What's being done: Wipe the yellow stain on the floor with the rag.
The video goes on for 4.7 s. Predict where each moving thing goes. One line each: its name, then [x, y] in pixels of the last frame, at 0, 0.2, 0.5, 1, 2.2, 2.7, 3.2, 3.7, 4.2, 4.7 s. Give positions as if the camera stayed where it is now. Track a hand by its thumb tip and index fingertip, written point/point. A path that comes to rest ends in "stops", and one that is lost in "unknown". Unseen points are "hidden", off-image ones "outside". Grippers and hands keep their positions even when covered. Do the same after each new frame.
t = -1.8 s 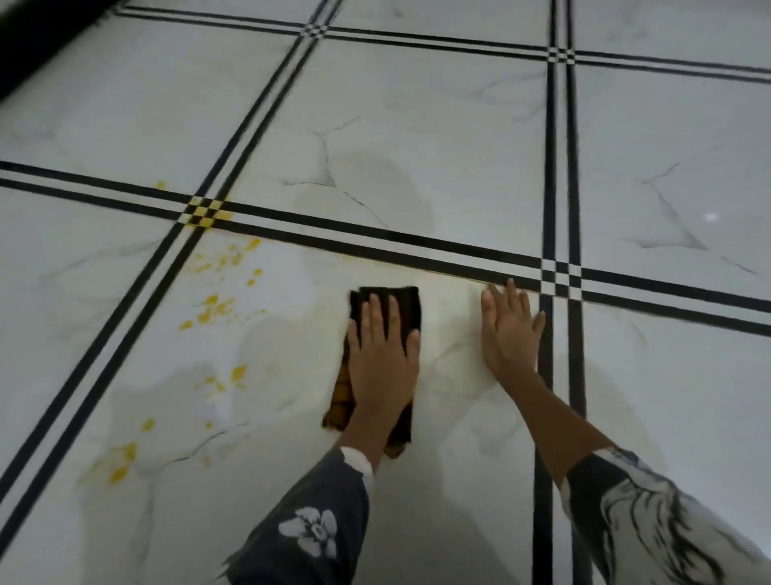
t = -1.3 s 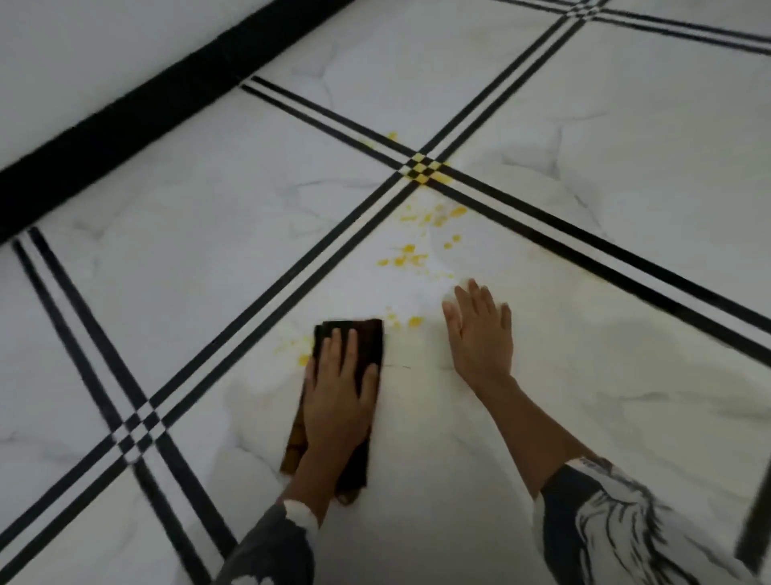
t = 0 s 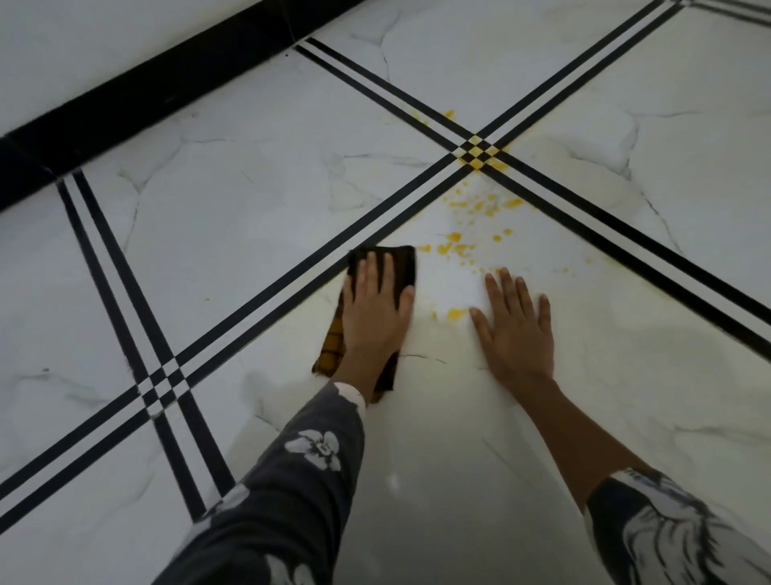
dark brown and orange plaid rag: [370, 320] [388, 352] [423, 314] [438, 258] [428, 150] [412, 147] [415, 121] [394, 120] [465, 122] [502, 175]
left hand: [407, 286]/[381, 254] [432, 335]/[423, 293] [459, 271]/[442, 246] [345, 244]/[322, 223] [376, 144]/[349, 131] [349, 143]/[324, 127] [350, 144]/[325, 126] [350, 142]/[325, 126] [350, 143]/[324, 127] [446, 140]/[429, 118]
right hand: [478, 311]/[493, 272] [509, 297]/[516, 265] [503, 274]/[517, 249] [419, 232]/[421, 224] [409, 132]/[413, 119] [391, 139]/[389, 123] [394, 107]/[405, 88] [375, 113]/[376, 93] [445, 107]/[460, 89] [482, 153]/[497, 136]

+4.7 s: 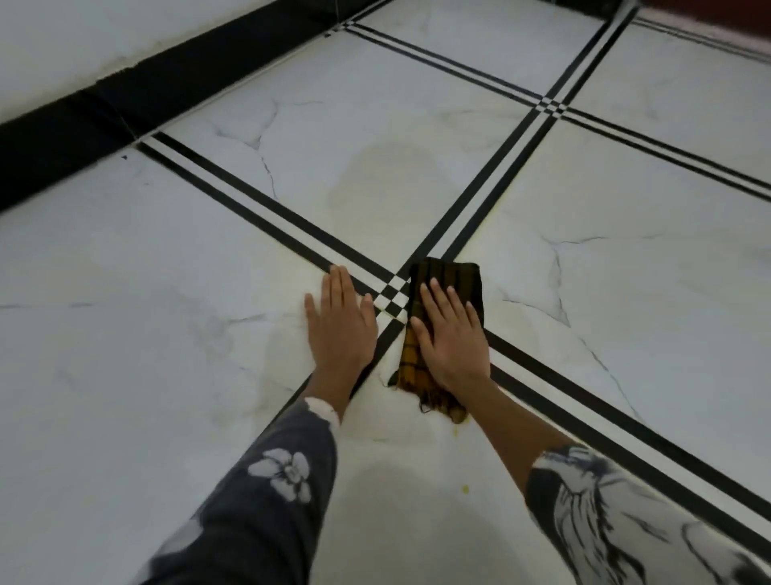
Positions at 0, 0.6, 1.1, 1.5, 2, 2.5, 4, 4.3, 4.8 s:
dark brown and orange plaid rag: [441, 335] [468, 285] [445, 309] [434, 358] [424, 415] [443, 381] [547, 504] outside [372, 436]
left hand: [367, 294]/[340, 263] [381, 292]/[344, 265] [378, 292]/[343, 263] [359, 293]/[346, 263] [450, 360]/[413, 322] [494, 352]/[480, 305] [612, 467]/[575, 401] [684, 579]/[664, 501] [418, 394]/[381, 346]
right hand: [415, 316]/[424, 281] [443, 264]/[460, 235] [416, 299]/[421, 263] [408, 349]/[406, 309] [571, 349]/[582, 318] [563, 346]/[577, 312] [735, 489]/[756, 453] [740, 493]/[761, 456] [523, 444]/[548, 403]

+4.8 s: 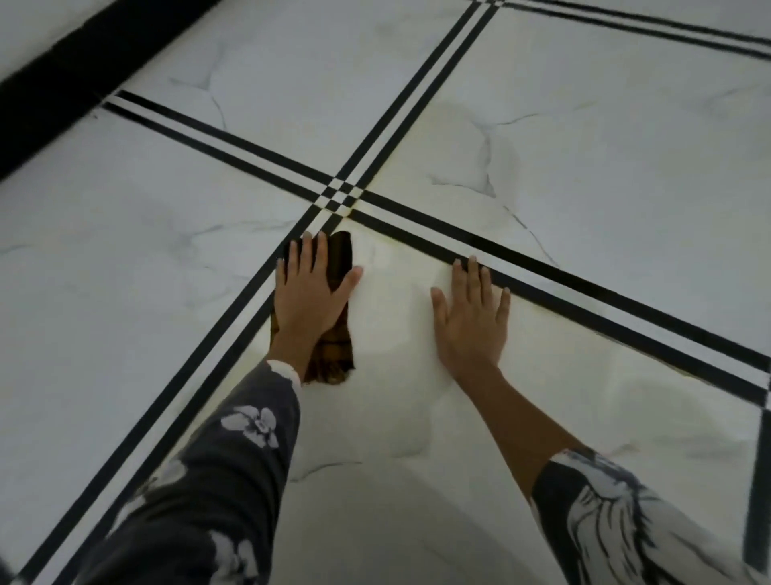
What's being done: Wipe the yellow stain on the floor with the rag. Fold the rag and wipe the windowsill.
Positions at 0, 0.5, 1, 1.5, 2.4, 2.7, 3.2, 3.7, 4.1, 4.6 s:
dark brown and orange plaid rag: [318, 308] [359, 412] hidden hidden hidden hidden hidden hidden hidden hidden
left hand: [351, 267]/[318, 234] [389, 359]/[391, 350] unknown
right hand: [437, 290]/[464, 258] [453, 376]/[453, 331] unknown

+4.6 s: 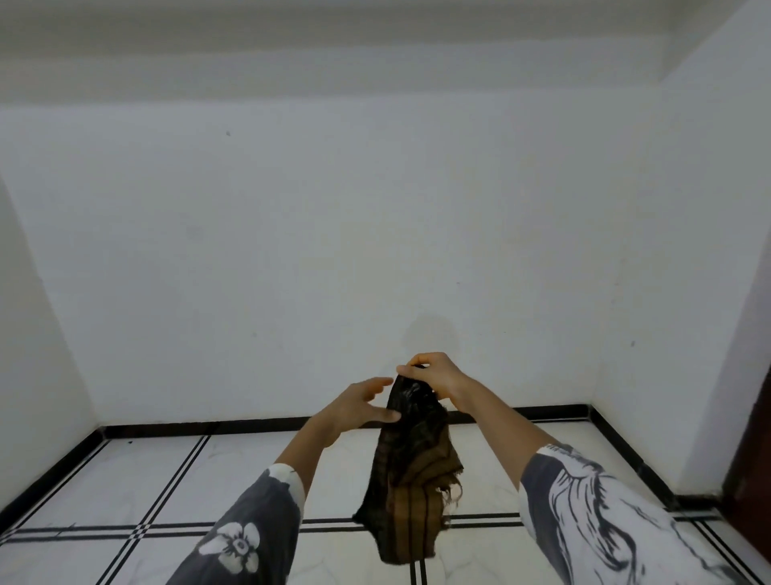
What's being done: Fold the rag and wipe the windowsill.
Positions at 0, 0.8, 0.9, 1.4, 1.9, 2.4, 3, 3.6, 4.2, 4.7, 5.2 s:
dark brown and orange plaid rag: [410, 468] [414, 482] [407, 490] [431, 423] [415, 449] [432, 466] [441, 462] [439, 449] [439, 433] [436, 445] [456, 454]
left hand: [401, 416]/[393, 387] [418, 429]/[421, 436] [414, 415]/[418, 422] [437, 364]/[443, 365] [392, 380]/[391, 387] [393, 399]/[401, 405] [399, 410]/[394, 405] [393, 407]/[390, 398] [389, 404]/[390, 395] [385, 376]/[395, 400] [411, 454]/[419, 429]
right hand: [394, 365]/[403, 374] [431, 354]/[435, 365] [430, 367]/[441, 375] [465, 399]/[438, 431] [453, 404]/[432, 413] [469, 411]/[464, 409] [485, 416]/[494, 407] [488, 407]/[493, 409] [485, 402]/[491, 402] [490, 394]/[485, 410] [495, 379]/[486, 390]

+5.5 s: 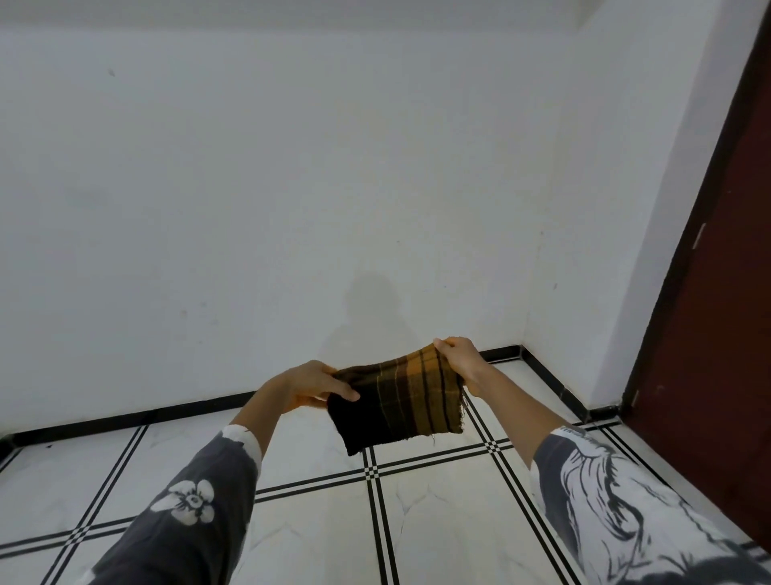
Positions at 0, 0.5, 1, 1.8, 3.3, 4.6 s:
dark brown and orange plaid rag: [398, 398] [381, 378] [373, 384] [380, 391] [374, 378] hidden
left hand: [357, 400]/[354, 393] [364, 330]/[369, 336] [344, 349]/[338, 355] [334, 371]/[336, 360] [333, 326]/[337, 344] unknown
right hand: [435, 339]/[430, 352] [436, 354]/[401, 387] [419, 368]/[427, 355] [422, 366]/[423, 358] [430, 347]/[423, 362] unknown

